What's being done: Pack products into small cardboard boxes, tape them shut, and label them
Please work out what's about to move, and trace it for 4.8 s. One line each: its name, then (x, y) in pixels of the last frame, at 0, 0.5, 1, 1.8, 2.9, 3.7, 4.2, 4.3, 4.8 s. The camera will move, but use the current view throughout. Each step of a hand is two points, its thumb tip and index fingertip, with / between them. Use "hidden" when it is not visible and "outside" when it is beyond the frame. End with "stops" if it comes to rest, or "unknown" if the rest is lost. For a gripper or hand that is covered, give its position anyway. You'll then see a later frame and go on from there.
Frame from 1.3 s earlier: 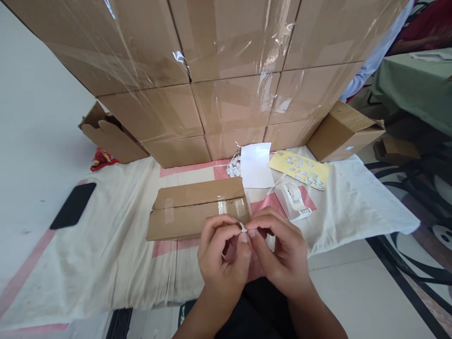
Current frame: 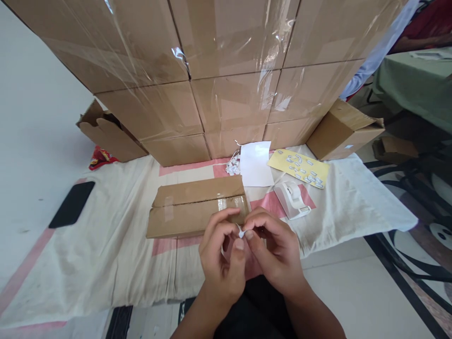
small white label: (241, 232) (243, 227) (247, 226) (247, 226) (233, 223) (236, 224) (239, 225) stops
small blue-edged sticker piece: hidden hidden (250, 224) (252, 223) (294, 197) hidden hidden hidden hidden
left hand: (239, 237)/(242, 240) (239, 231)/(244, 235) (240, 230)/(244, 235) (238, 231)/(244, 238) (226, 227)/(232, 238) (230, 228)/(236, 241) (232, 230)/(236, 242) stops
right hand: (247, 232)/(247, 237) (249, 227)/(248, 233) (256, 222)/(254, 229) (258, 219)/(257, 228) (299, 196)/(297, 198) (275, 169)/(285, 163) (278, 167)/(281, 165) (279, 166)/(281, 163) (285, 157)/(282, 160)

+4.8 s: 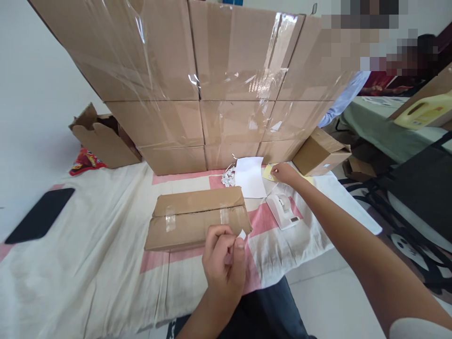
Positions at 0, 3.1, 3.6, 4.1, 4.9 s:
long taped cardboard box: (197, 218) (197, 218) (187, 219) (258, 201) (349, 177)
small white label: (242, 235) (246, 209) hidden hidden hidden
right hand: (275, 172)/(273, 174) (245, 254)/(239, 216) (232, 246)/(240, 187) unknown

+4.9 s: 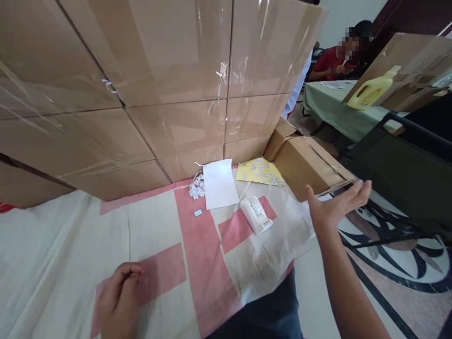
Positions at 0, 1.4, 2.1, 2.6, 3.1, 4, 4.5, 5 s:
small cardboard box with tabbed flaps: (28, 186) outside outside (176, 272) hidden (178, 297) (176, 278) (176, 278)
red snack packet: (6, 207) outside outside hidden hidden (168, 282) (174, 277) (167, 294)
left hand: (136, 272)/(138, 272) outside outside unknown
right hand: (305, 188)/(350, 178) outside (65, 258)/(44, 280) (244, 246)/(227, 265) unknown

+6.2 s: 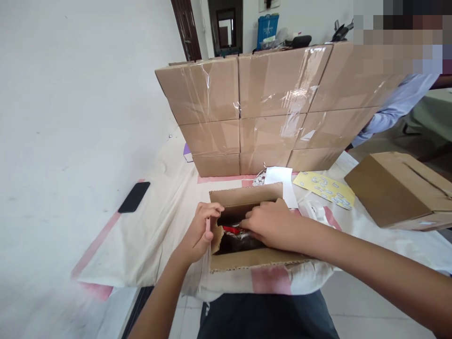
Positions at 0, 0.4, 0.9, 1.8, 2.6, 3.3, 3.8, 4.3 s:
small cardboard box with tabbed flaps: (250, 232) (251, 229) (252, 233) (253, 229) (253, 220) stops
red snack packet: (239, 236) (250, 229) hidden hidden hidden hidden hidden hidden
left hand: (207, 234)/(219, 217) (201, 274)/(212, 229) (208, 231)/(198, 206) (233, 250)/(235, 229) (234, 234)/(236, 218) stops
right hand: (254, 229)/(247, 233) (318, 232)/(278, 226) (290, 224)/(281, 220) (342, 219)/(334, 216) (316, 216)/(325, 225) (321, 219)/(332, 232) (324, 225)/(340, 243) unknown

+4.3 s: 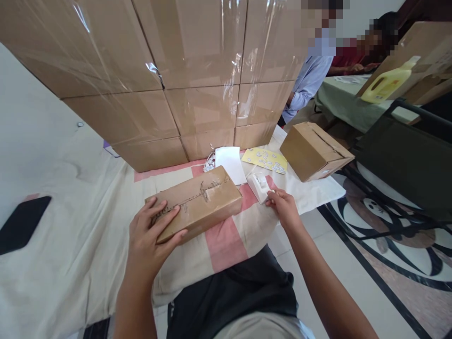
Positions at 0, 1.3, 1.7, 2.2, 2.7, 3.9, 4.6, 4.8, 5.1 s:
strip of clear tape: hidden hidden hidden hidden (270, 196) (257, 226) (219, 245) (212, 220) (183, 208)
left hand: (182, 225)/(179, 207) (182, 223)/(179, 207) (182, 223)/(179, 207) (183, 223)/(179, 207) (183, 223)/(180, 206) (212, 245)/(207, 232) (208, 255)/(214, 254) (173, 255)/(180, 255) (166, 221)/(171, 226)

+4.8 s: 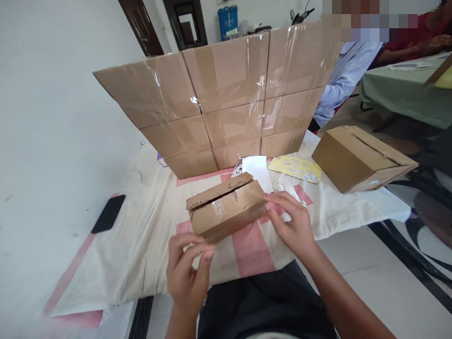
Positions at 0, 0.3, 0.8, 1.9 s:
strip of clear tape: (239, 223) (214, 210) (219, 203) (219, 199)
left hand: (207, 248)/(212, 249) (201, 219)/(205, 224) (216, 206)/(214, 206) (214, 192)/(214, 189)
right hand: (263, 205)/(256, 197) (223, 206)/(219, 189) stops

